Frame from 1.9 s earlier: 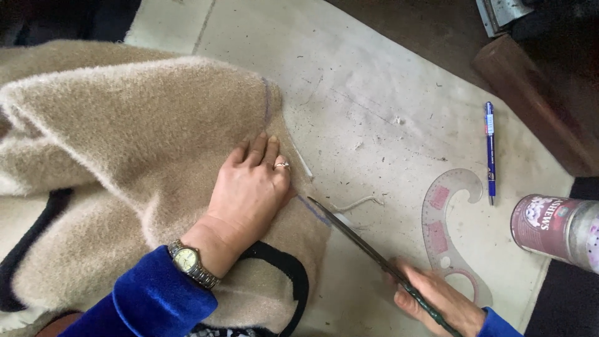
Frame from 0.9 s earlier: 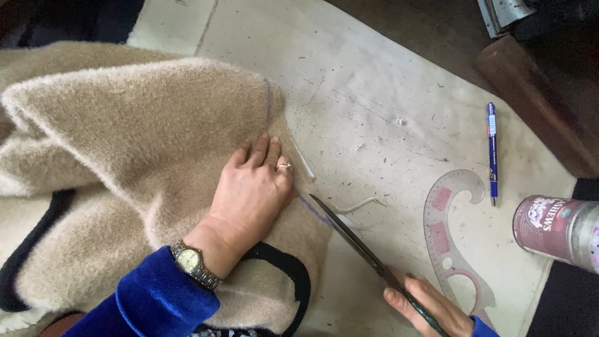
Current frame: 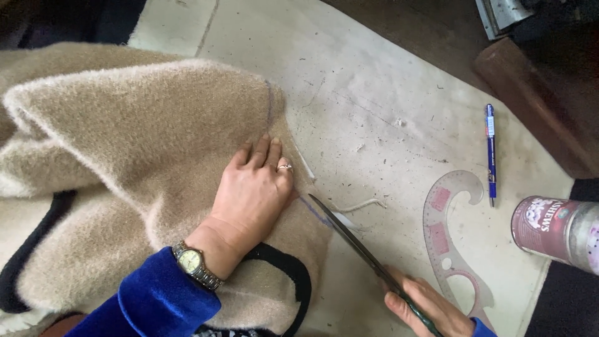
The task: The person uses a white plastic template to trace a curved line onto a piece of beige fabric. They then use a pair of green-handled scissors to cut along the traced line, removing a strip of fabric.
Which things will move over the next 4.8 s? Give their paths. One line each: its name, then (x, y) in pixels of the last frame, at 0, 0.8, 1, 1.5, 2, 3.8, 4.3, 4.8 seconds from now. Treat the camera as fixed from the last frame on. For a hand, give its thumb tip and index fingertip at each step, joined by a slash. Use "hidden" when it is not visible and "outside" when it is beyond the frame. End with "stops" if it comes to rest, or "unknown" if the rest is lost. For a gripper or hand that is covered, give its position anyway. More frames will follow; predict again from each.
green-handled scissors: (380, 270) (383, 271) (388, 275) (376, 270) (390, 247) (406, 197) stops
left hand: (285, 180)/(282, 162) (287, 177)/(282, 161) (285, 177)/(282, 162) (288, 177)/(282, 164) (286, 179)/(284, 161) (289, 197)/(280, 163) (290, 196)/(282, 161) (285, 177)/(281, 161)
right hand: (390, 299)/(385, 268) (398, 303)/(387, 279) (405, 307)/(388, 299) (382, 299)/(381, 299) (385, 277)/(389, 267) (133, 309)/(140, 309) unknown

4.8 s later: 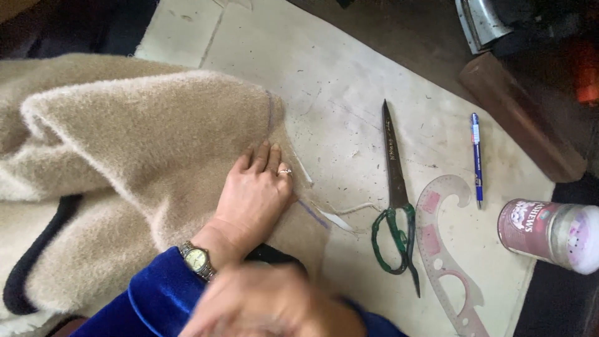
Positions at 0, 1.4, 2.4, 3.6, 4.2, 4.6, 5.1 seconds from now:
green-handled scissors: (398, 199) (398, 199) (410, 198) (382, 265) (375, 272) (376, 272) (375, 267)
right hand: outside/(186, 334) (305, 230)/(290, 202) (412, 248)/(425, 201) (388, 296)/(393, 262) (377, 308)/(392, 272) (375, 307)/(391, 277) (373, 304)/(385, 274)

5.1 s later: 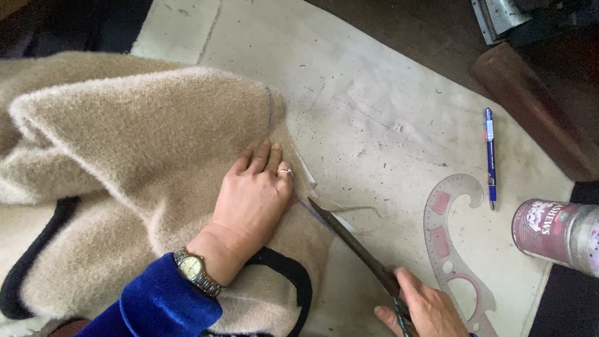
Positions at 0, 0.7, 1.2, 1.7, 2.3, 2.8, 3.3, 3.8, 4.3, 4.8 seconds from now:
green-handled scissors: (379, 271) (380, 271) (407, 260) (401, 257) (379, 270) (386, 261) (383, 265) (380, 259) (380, 260) (379, 267)
right hand: (377, 309)/(390, 277) (378, 307)/(396, 275) (410, 288)/(403, 285) (415, 271)/(401, 287) (386, 314)/(403, 270) (387, 303)/(403, 268) (383, 303)/(400, 269) (377, 297)/(394, 267) (376, 297)/(393, 266) (378, 303)/(388, 269)

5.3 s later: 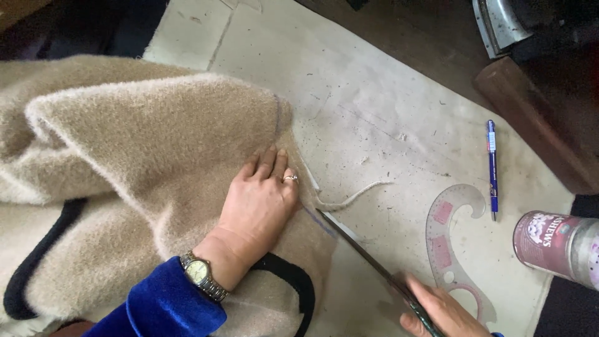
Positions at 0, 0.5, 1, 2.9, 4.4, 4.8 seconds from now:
green-handled scissors: (387, 276) (406, 224) (368, 182) (378, 280) (376, 266) (375, 266)
right hand: (396, 316)/(403, 273) (441, 216)/(394, 254) (389, 162)/(359, 208) (396, 318)/(389, 295) (376, 305)/(390, 265) (375, 305)/(385, 268)

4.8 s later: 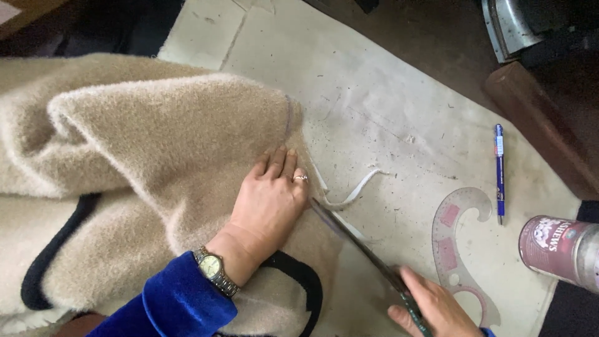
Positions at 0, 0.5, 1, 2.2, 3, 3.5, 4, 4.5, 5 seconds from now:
green-handled scissors: (382, 268) (381, 270) (371, 268) (369, 264) (368, 265) (364, 267) (361, 265) stops
left hand: (295, 191)/(297, 167) (296, 190)/(298, 169) (299, 189)/(298, 169) (309, 199)/(299, 167) (309, 201)/(299, 167) (312, 206)/(299, 169) stops
right hand: (382, 307)/(391, 271) (393, 304)/(393, 268) (370, 296)/(366, 268) (373, 287)/(366, 267) (368, 292)/(373, 282) (364, 290)/(371, 305) (358, 290)/(360, 292) (357, 294)/(363, 308) (356, 287)/(357, 275)

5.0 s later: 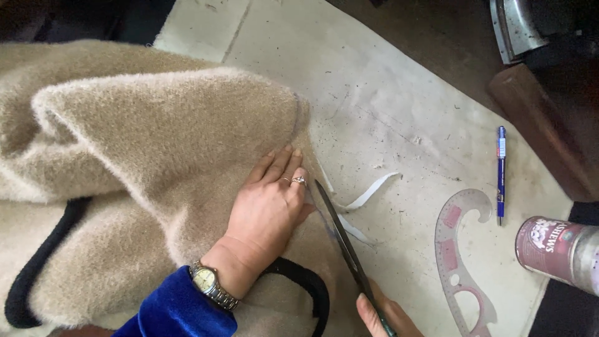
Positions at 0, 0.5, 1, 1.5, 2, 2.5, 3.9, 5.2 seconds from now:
green-handled scissors: (358, 268) (356, 265) (353, 264) (352, 264) (348, 257) (351, 260) (431, 173) (431, 173)
right hand: (357, 289)/(356, 274) (355, 289)/(356, 277) (354, 292)/(352, 281) (352, 296)/(351, 294) (349, 284)/(350, 271) (348, 283)/(351, 290) (395, 217)/(400, 205) (286, 284)/(287, 277)

